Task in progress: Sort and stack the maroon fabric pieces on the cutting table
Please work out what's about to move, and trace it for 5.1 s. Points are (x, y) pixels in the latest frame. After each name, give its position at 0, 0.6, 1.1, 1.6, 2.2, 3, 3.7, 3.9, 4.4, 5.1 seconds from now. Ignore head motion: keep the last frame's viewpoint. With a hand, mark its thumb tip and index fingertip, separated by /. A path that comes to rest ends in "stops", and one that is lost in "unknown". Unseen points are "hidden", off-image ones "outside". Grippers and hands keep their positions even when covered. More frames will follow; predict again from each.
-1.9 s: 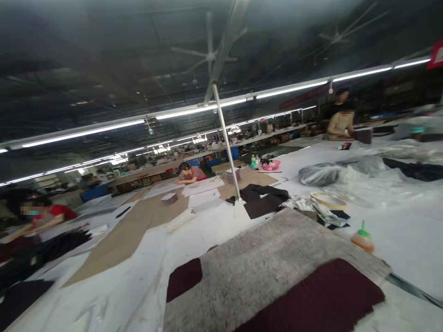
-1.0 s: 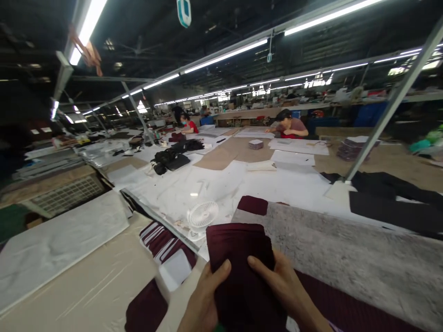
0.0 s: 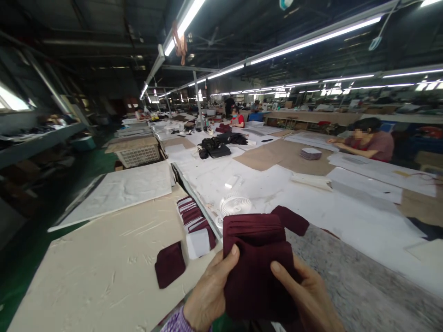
stack of maroon fabric pieces: (256, 266) (256, 266) (253, 261) (246, 265) (248, 263) (248, 261) (242, 262) (240, 261) (243, 259) (241, 255)
left hand: (239, 245)/(248, 238) (221, 232)/(243, 230) (218, 235)/(238, 232) (218, 233)/(242, 232) (217, 235)/(240, 233) (241, 260)/(242, 241) (234, 250)/(235, 239) (232, 250)/(235, 241) (234, 250)/(240, 241) (231, 248)/(233, 247)
right hand: (270, 261)/(262, 246) (274, 254)/(268, 241) (274, 250)/(267, 239) (259, 259)/(258, 258) (260, 250)/(257, 235) (259, 251)/(256, 246) (261, 248)/(263, 234) (261, 249)/(262, 233) (256, 250)/(252, 238) (257, 250)/(253, 250)

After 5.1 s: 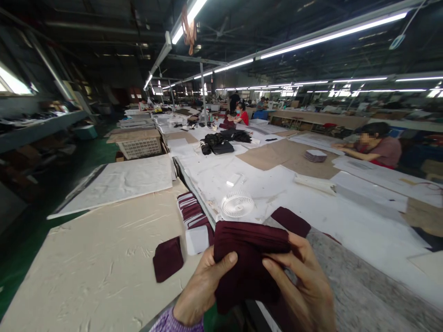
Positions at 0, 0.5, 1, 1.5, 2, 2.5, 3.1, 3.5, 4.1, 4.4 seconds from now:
stack of maroon fabric pieces: (249, 261) (246, 262) (239, 258) (246, 262) (244, 266) (242, 273) (242, 267) stops
left hand: (238, 252)/(240, 252) (234, 249)/(236, 240) (228, 242)/(229, 237) (236, 248)/(238, 237) (232, 247)/(233, 243) (233, 256)/(236, 246) (232, 249)/(233, 244) (214, 233)/(225, 232) (218, 233)/(221, 234) (216, 232)/(218, 233)
right hand: (267, 257)/(263, 258) (264, 258)/(259, 248) (258, 265)/(259, 279) (263, 253)/(260, 257) (263, 257)/(259, 258) (265, 257)/(265, 242) (254, 263)/(249, 245) (252, 261)/(249, 246) (256, 261)/(250, 242) (260, 264)/(252, 246)

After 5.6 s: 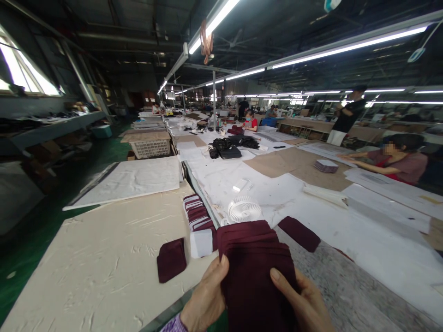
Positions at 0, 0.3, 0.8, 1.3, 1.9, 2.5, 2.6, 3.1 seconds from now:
stack of maroon fabric pieces: (256, 275) (255, 276) (255, 277) (253, 279) (253, 289) (254, 279) (254, 279) (250, 281)
left hand: (227, 255)/(239, 244) (225, 244)/(244, 238) (248, 275)/(247, 250) (247, 270)/(245, 247) (248, 281)/(253, 264) (250, 273)/(251, 260) (250, 272)/(251, 257) (243, 266)/(248, 258)
right hand: (272, 267)/(260, 262) (269, 271)/(257, 261) (269, 271)/(259, 263) (266, 272)/(258, 254) (266, 280)/(267, 260) (268, 266)/(261, 252) (267, 266)/(260, 251) (268, 271)/(271, 244)

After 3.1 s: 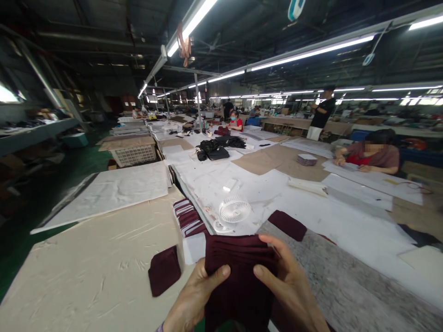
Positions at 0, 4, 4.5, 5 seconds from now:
stack of maroon fabric pieces: (239, 279) hidden outside outside
left hand: (232, 265)/(237, 256) outside outside outside

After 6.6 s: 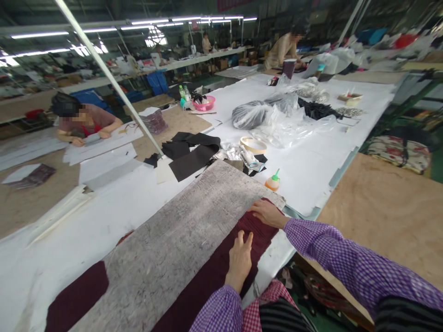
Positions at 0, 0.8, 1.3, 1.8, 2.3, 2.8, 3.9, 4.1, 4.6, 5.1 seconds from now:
stack of maroon fabric pieces: (259, 228) (261, 225) (261, 226) (262, 223) (262, 223) (262, 221) stops
right hand: (253, 214)/(251, 210) (258, 207)/(257, 202) (257, 207)/(257, 203) (259, 203)/(259, 201) (259, 204)/(259, 200) (262, 203)/(261, 199) (262, 203)/(262, 200) (262, 204)/(261, 201) (261, 204)/(260, 201) (267, 201)/(266, 196)

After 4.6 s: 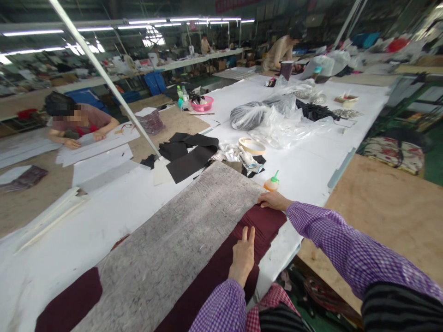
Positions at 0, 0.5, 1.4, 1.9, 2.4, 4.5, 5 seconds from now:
left hand: (247, 247)/(253, 228) (246, 247)/(254, 230) (246, 246)/(255, 229) (247, 246)/(256, 229) (236, 262)/(239, 246) unknown
right hand: (260, 206)/(259, 203) (266, 203)/(265, 198) (266, 203)/(265, 199) (262, 203)/(259, 196) (248, 215)/(251, 203) (236, 226)/(238, 214) (198, 308)/(197, 287)

